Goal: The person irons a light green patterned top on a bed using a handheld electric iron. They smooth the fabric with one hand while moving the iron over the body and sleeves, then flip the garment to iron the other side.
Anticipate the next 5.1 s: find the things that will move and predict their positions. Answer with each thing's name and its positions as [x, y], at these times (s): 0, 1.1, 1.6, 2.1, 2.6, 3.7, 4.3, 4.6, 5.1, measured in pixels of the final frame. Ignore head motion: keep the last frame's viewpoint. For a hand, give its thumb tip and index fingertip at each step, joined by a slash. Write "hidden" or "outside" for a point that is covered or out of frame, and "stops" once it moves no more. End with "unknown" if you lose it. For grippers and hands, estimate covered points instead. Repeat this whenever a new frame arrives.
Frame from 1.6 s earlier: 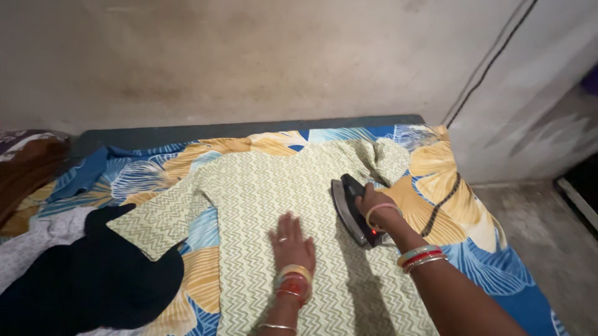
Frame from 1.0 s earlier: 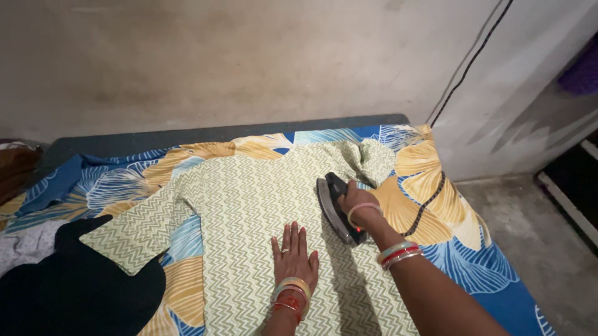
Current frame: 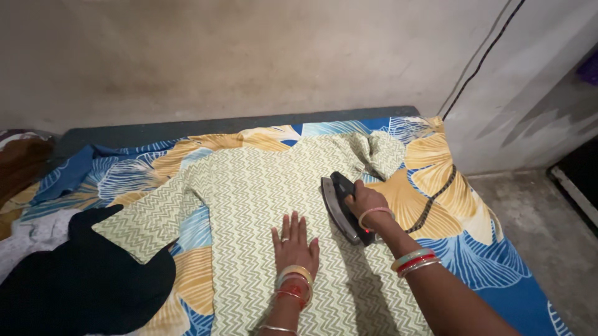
black electric iron: [345, 209] [321, 211] [308, 218] [300, 229] [280, 230] [260, 224] [238, 190] [235, 194] [232, 182]
left hand: [316, 240]/[302, 217] [292, 244]/[272, 222] [267, 244]/[251, 225] [259, 240]/[243, 220] [237, 239]/[220, 225] [218, 224]/[208, 210] [204, 189]/[203, 188] [202, 194]/[195, 192] [205, 194]/[194, 192]
right hand: [349, 196]/[359, 191] [323, 200]/[333, 192] [309, 207]/[319, 199] [301, 220]/[311, 210] [280, 220]/[290, 212] [255, 205]/[269, 202] [232, 173]/[245, 173] [229, 178]/[242, 176] [229, 165]/[241, 157]

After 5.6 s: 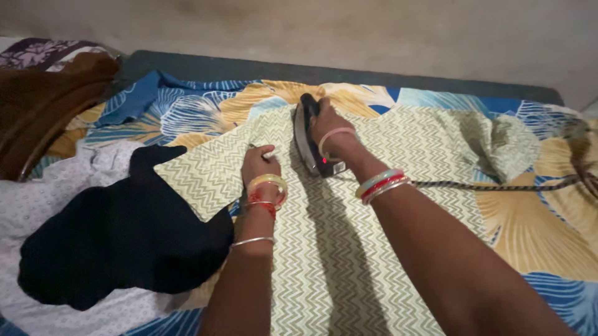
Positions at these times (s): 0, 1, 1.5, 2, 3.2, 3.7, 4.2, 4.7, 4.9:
black electric iron: [312, 136] [297, 165] [293, 195] [293, 229] [398, 228] [453, 220] [465, 214] [511, 242] [551, 243]
left hand: [271, 159]/[271, 151] [261, 174]/[252, 156] [255, 178]/[251, 168] [238, 183]/[240, 179] [327, 224]/[316, 198] [327, 225]/[316, 199] [325, 223]/[314, 198] [313, 220]/[298, 198] [297, 215]/[279, 199]
right hand: [312, 118]/[322, 108] [298, 148]/[309, 140] [292, 176]/[303, 167] [291, 209]/[303, 198] [403, 210]/[414, 201] [461, 202]/[475, 197] [473, 196]/[487, 190] [524, 223]/[540, 219] [573, 222]/[594, 214]

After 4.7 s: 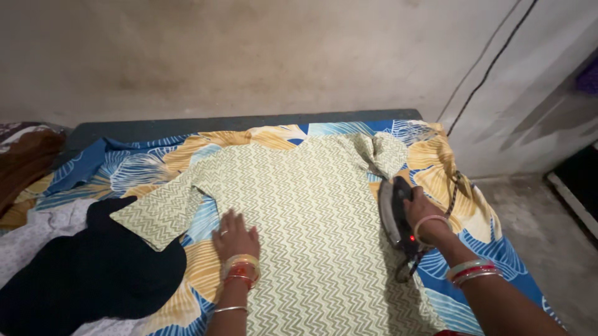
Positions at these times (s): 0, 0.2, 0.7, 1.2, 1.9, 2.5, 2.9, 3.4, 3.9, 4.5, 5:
black electric iron: [398, 215] [421, 209] [440, 209] [440, 209] [440, 209] [440, 209] [440, 209] [440, 209] [441, 208] [365, 218] [357, 205]
light green zigzag-patterned top: [302, 232] [302, 232] [297, 228] [308, 219] [305, 208] [306, 205] [303, 213] stops
left hand: [254, 229]/[240, 214] [241, 228]/[223, 217] [230, 222]/[219, 226] [211, 164]/[208, 165] [230, 171]/[212, 161] [250, 253]/[239, 259] [236, 287]/[219, 276] [371, 302]/[371, 277] [383, 326]/[381, 280] [324, 253]/[308, 227] [328, 263]/[314, 233]
right hand: [404, 200]/[415, 195] [432, 192]/[443, 184] [373, 211]/[379, 208] [378, 145]/[385, 147] [366, 146]/[369, 135] [383, 230]/[400, 222] [394, 239]/[409, 226] [386, 255]/[380, 250] [444, 192]/[459, 195] [366, 201]/[376, 196] [356, 187]/[369, 186]

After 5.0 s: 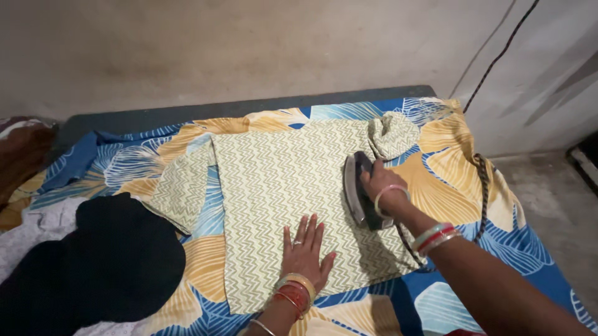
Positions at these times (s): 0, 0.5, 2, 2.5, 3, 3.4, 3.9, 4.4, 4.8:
black electric iron: [365, 190] [379, 193] [373, 245] [358, 252] [341, 255] [326, 255] [317, 252] [299, 262] [292, 265]
left hand: [335, 253]/[319, 221] [348, 257]/[336, 221] [318, 244]/[304, 219] [246, 225]/[222, 215] [244, 239]/[227, 239] [246, 256]/[224, 241] [246, 254]/[225, 245] [239, 243]/[223, 254] [233, 237]/[220, 259]
right hand: [364, 172]/[378, 171] [379, 174]/[393, 172] [375, 233]/[384, 222] [359, 242]/[368, 230] [336, 243]/[349, 235] [321, 240]/[333, 233] [313, 239]/[322, 227] [299, 255]/[306, 241] [289, 258]/[295, 242]

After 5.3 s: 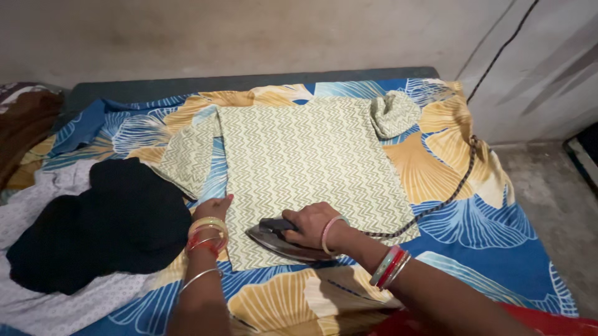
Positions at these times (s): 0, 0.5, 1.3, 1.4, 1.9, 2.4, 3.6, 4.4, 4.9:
black electric iron: [288, 240] [266, 232] [264, 253] [270, 256] [256, 259] [291, 264] [355, 213] [355, 176] [329, 183]
left hand: [230, 199]/[223, 208] [200, 191]/[213, 197] [194, 180]/[218, 188] [194, 179]/[217, 187] [197, 179]/[219, 188] [254, 196]/[240, 184] [291, 216]/[276, 190] [292, 212]/[277, 187] [261, 197]/[240, 181]
right hand: [286, 234]/[290, 221] [263, 223]/[270, 210] [266, 249]/[266, 233] [274, 251]/[271, 235] [255, 258]/[253, 241] [296, 261]/[294, 245] [355, 204]/[364, 196] [353, 159]/[364, 155] [325, 170]/[335, 164]

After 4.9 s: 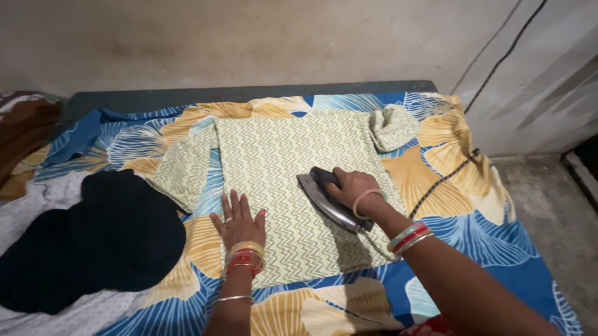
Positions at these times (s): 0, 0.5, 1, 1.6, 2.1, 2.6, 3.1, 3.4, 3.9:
black electric iron: [332, 199] [286, 204] [251, 183] [239, 201] [243, 176] [244, 165] [268, 173] [287, 174] [310, 176]
left hand: [262, 211]/[241, 195] [232, 205]/[220, 195] [203, 188]/[202, 185] [174, 186]/[189, 188] [175, 186]/[188, 186] [222, 193]/[218, 184] [252, 190]/[238, 175] [259, 193]/[240, 176] [260, 195]/[242, 177]
right hand: [328, 186]/[338, 180] [278, 192]/[290, 185] [243, 171]/[255, 165] [234, 193]/[241, 182] [236, 166]/[245, 157] [239, 150]/[249, 144] [262, 157]/[274, 152] [282, 157]/[295, 153] [307, 158]/[319, 155]

